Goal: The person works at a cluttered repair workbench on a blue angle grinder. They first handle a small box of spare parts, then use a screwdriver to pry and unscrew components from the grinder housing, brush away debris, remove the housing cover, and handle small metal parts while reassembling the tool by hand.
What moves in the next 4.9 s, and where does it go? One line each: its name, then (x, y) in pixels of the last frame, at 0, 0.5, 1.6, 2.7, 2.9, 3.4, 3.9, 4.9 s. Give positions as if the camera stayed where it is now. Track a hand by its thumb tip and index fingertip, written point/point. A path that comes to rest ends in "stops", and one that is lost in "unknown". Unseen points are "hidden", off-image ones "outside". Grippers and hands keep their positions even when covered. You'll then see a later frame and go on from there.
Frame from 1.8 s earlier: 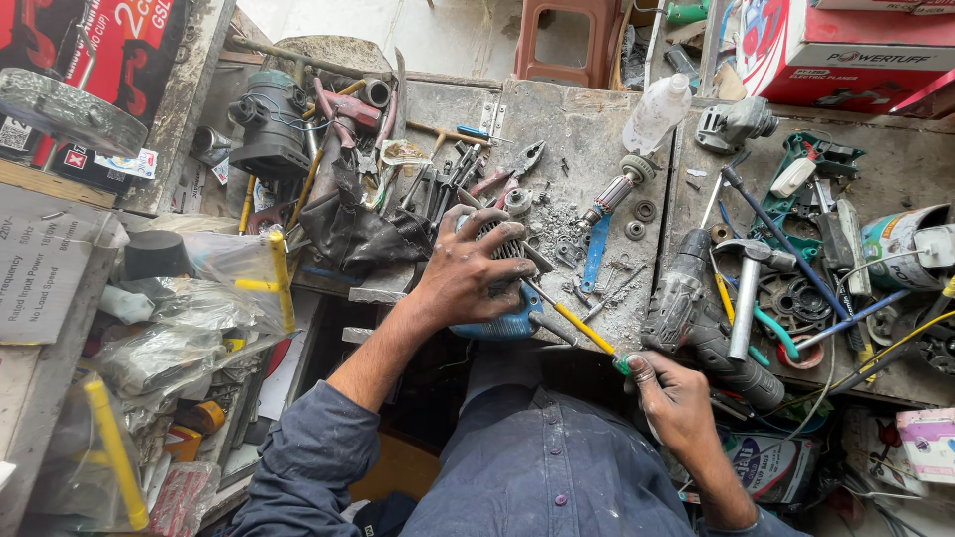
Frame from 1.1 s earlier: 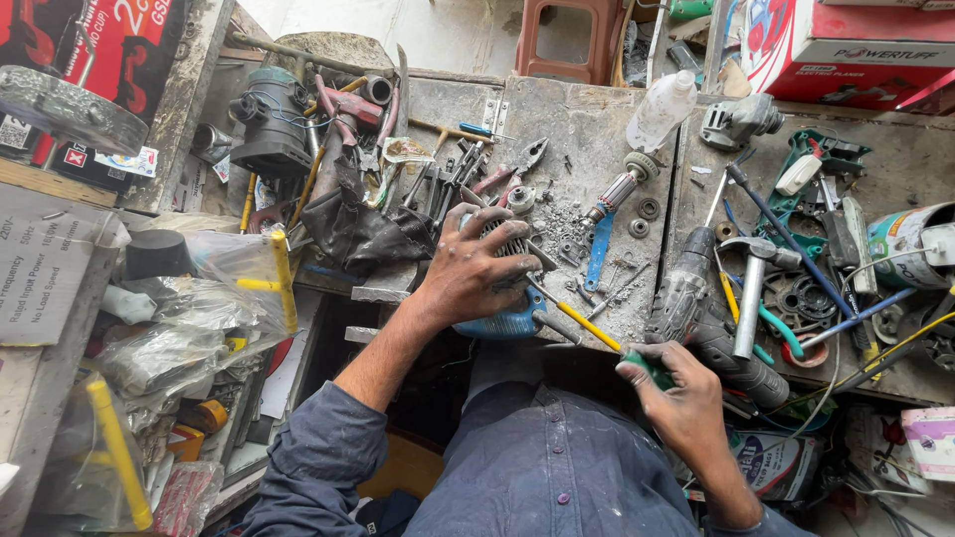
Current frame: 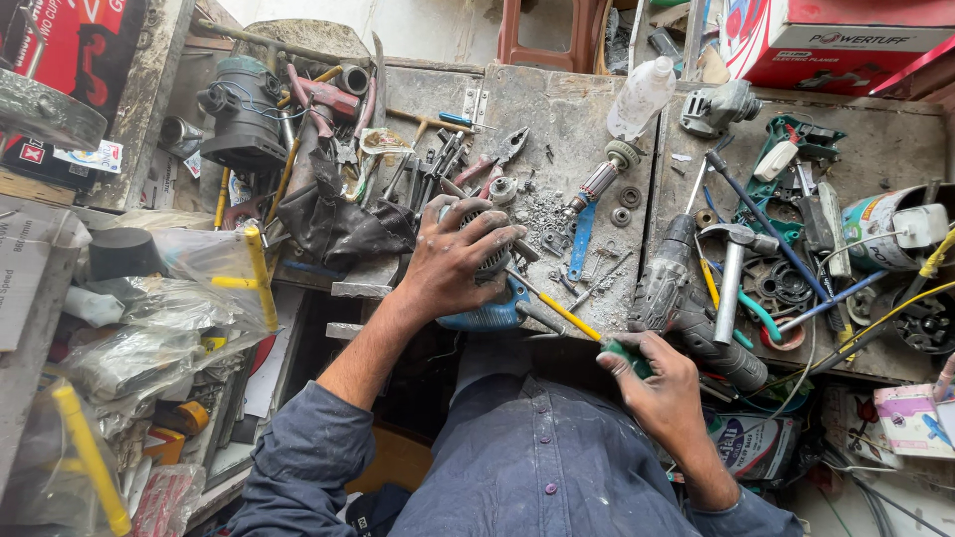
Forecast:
blue and grey power tool: (482, 277) (483, 279) (482, 279) (475, 285) (478, 279) (557, 245) (570, 249) (533, 265)
yellow screwdriver with green handle: (591, 333) (587, 336) (590, 335) (639, 199) (650, 194) stops
left hand: (502, 277)/(521, 231) (502, 278)/(522, 230) (502, 273)/(521, 230) (518, 288)/(429, 246) (526, 285)/(436, 239) (601, 281)/(621, 216) (536, 290)/(532, 274) (535, 324)/(527, 322)
right hand: (606, 356)/(616, 341) (604, 350)/(602, 344) (602, 360)/(607, 340) (603, 242)/(632, 207) (563, 251)/(591, 216) (612, 269)/(640, 225) (612, 270)/(634, 229) (560, 285)/(565, 247)

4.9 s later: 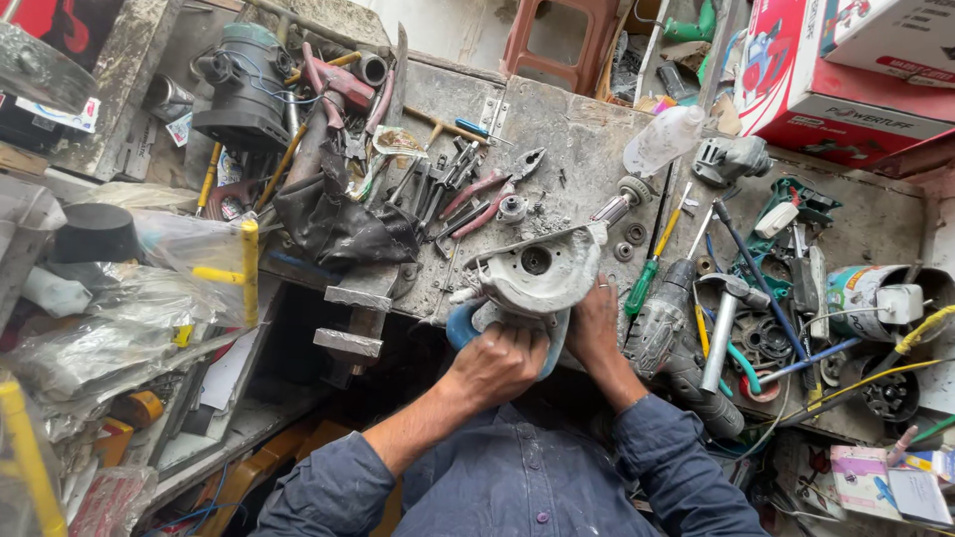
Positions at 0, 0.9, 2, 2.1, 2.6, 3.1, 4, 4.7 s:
blue and grey power tool: (531, 286) (540, 299) (543, 307) (542, 310) (546, 305) (550, 298) (552, 295) (541, 302)
left hand: (530, 349)/(522, 346) (552, 360)/(545, 358) (553, 365)/(547, 357) (554, 369)/(548, 358) (555, 365)/(547, 366) (561, 368)/(556, 370) (559, 360)/(557, 357) (545, 360)/(537, 362)
right hand: (553, 307)/(564, 272) (539, 344)/(567, 278) (546, 349)/(573, 286) (546, 357)/(571, 292) (547, 346)/(574, 281) (564, 341)/(575, 273) (562, 339)/(576, 271) (548, 342)/(571, 279)

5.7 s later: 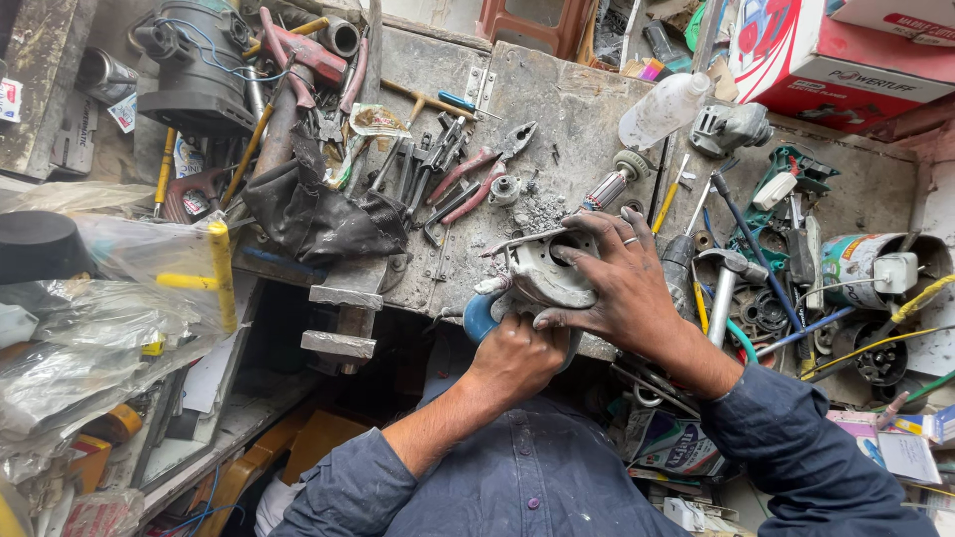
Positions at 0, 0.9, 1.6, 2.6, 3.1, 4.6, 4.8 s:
blue and grey power tool: (540, 280) (536, 270) (512, 254) (512, 253) (545, 259) (602, 259) (585, 256)
left hand: (545, 340)/(540, 334) (530, 343)/(536, 332) (507, 349)/(518, 321) (520, 347)/(529, 324) (555, 372)/(558, 328) (542, 250)/(553, 227) (500, 194)/(501, 207)
right hand: (543, 325)/(559, 250) (650, 322)/(668, 328) (579, 325)/(588, 309) (583, 293)/(574, 289) (575, 287)/(576, 280) (633, 273)/(650, 247) (605, 264)/(621, 242)

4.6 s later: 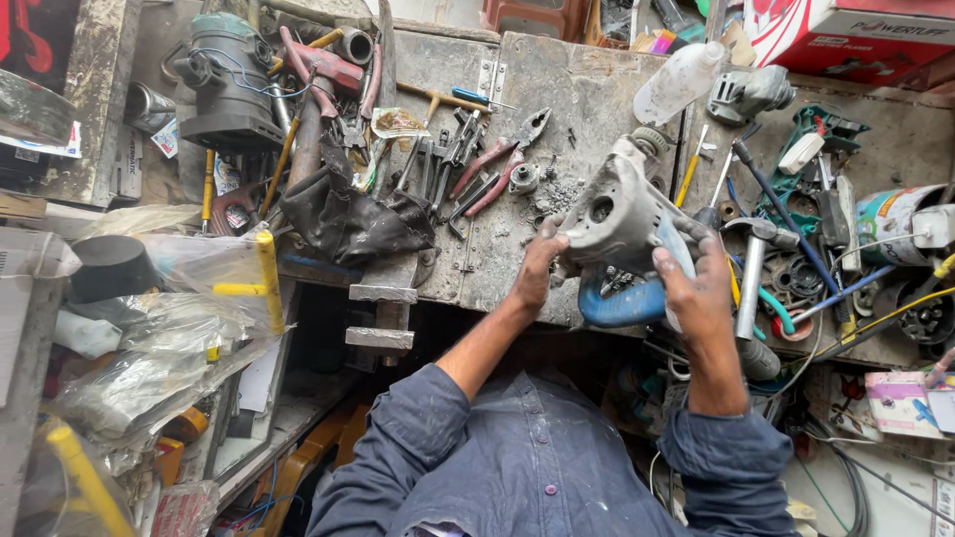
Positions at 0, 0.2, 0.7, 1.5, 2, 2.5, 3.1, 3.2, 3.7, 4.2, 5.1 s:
blue and grey power tool: (627, 239) (609, 238) stops
small metal gear and bearing assembly: (524, 178) (524, 178) (520, 170) (517, 320) (515, 319) (522, 317) (494, 314) (494, 312) (515, 302) (498, 305) (491, 313)
left hand: (566, 235)/(575, 211) (520, 184)/(522, 197) (541, 175)/(523, 148) (514, 342)/(507, 299) (508, 347)/(498, 305) (524, 336)/(509, 302) (475, 279)/(485, 293) (477, 280)/(483, 291) (503, 282)/(487, 268) (487, 272)/(486, 265) (514, 332)/(482, 295)
right hand: (660, 251)/(674, 223) (630, 244)/(645, 221) (619, 241)/(649, 221) (532, 329)/(534, 294) (536, 325)/(537, 284) (546, 293)/(526, 304) (480, 336)/(502, 292) (487, 332)/(503, 290) (517, 298)/(531, 276) (506, 313)/(525, 285) (493, 302)/(506, 257)

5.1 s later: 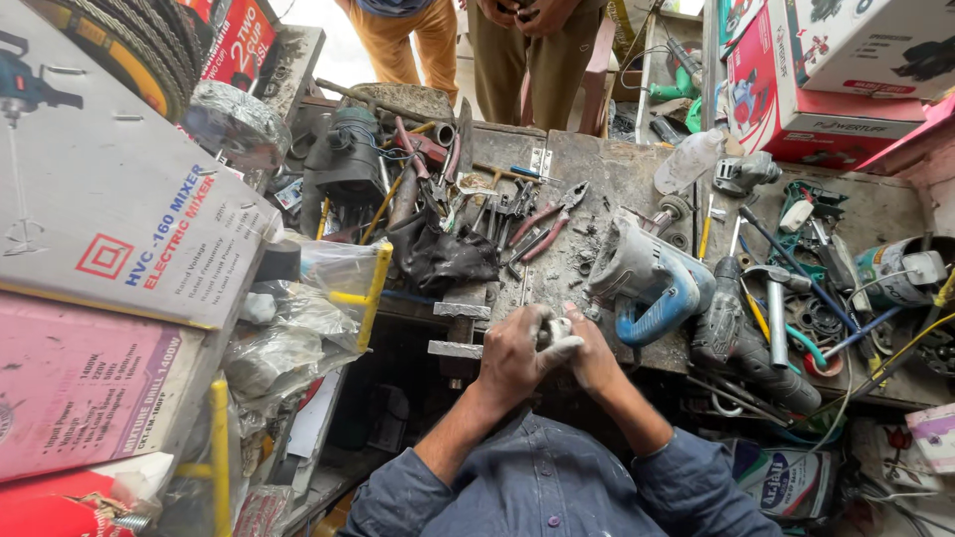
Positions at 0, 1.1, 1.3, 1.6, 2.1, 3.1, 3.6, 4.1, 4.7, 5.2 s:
small metal gear and bearing assembly: (555, 333) (529, 331) (528, 335) (531, 323) (539, 342) (455, 338) (453, 336) (463, 329) (463, 331) (467, 323)
steel claw hammer: (776, 306) (776, 306) (776, 306) (776, 306) (776, 306) (776, 306) (777, 303) (787, 285) (811, 251) (604, 287)
thin yellow-handled tool: (757, 315) (757, 315) (757, 315) (757, 315) (757, 315) (757, 315) (757, 315) (753, 312) (770, 265) (770, 265)
left hand: (579, 344)/(546, 319) (510, 301)/(535, 317) (510, 303)/(535, 323) (539, 320)/(530, 320) (561, 353)/(534, 321) (474, 339)/(440, 328) (473, 338)/(437, 327) (481, 333)/(449, 328) (481, 332)/(449, 326) (484, 327)/(451, 320)
right hand: (554, 327)/(560, 294) (530, 348)/(544, 315) (537, 356)/(535, 326) (548, 348)/(550, 317) (560, 345)/(540, 332) (629, 333)/(616, 324) (750, 296)/(794, 303) (769, 284)/(789, 285) (789, 252)/(808, 260) (612, 312)/(612, 304)

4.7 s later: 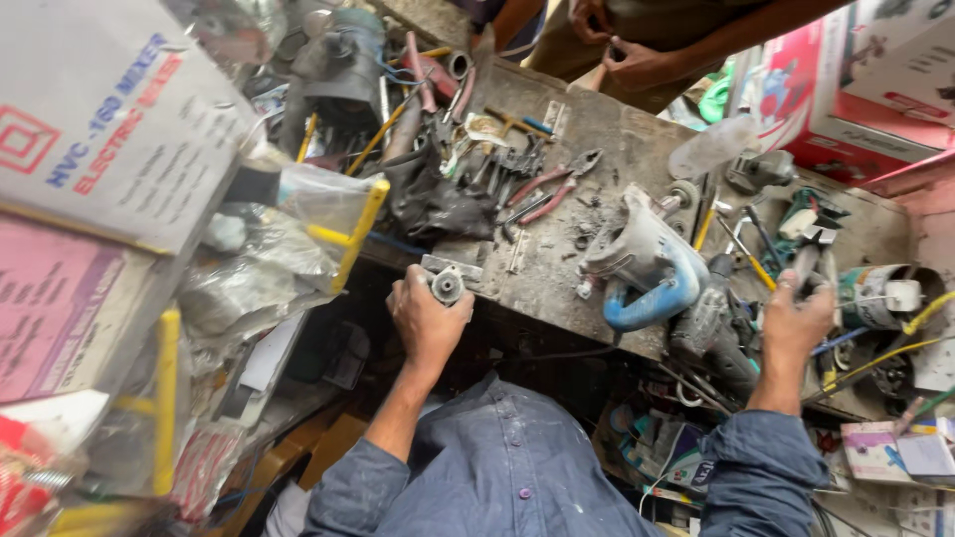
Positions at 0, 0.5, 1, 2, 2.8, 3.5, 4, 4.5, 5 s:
blue and grey power tool: (651, 263) (651, 263) (651, 263) (651, 263) (651, 263) (651, 263) (651, 263) (651, 263) (625, 262)
small metal gear and bearing assembly: (446, 286) (452, 279) (455, 278) (451, 280) (435, 287) (446, 280) (454, 276) (512, 292) (558, 283)
steel claw hammer: (810, 263) (598, 269) (474, 273) (483, 273) (471, 304) (543, 293) (784, 291) (760, 303) (772, 316)
left hand: (465, 291)/(432, 280) (469, 286)/(435, 273) (475, 283)/(440, 271) (470, 287)/(434, 270) (457, 287)/(431, 275) (465, 289)/(433, 269) (482, 276)/(473, 270) (513, 261)/(525, 277) (554, 258)/(565, 267)
right hand: (789, 259)/(804, 271) (608, 293)/(609, 285) (508, 303)/(509, 276) (502, 304)/(504, 276) (478, 327)/(479, 302) (541, 308)/(548, 286) (766, 305)/(794, 294) (739, 305)/(771, 303) (593, 306)/(633, 259)

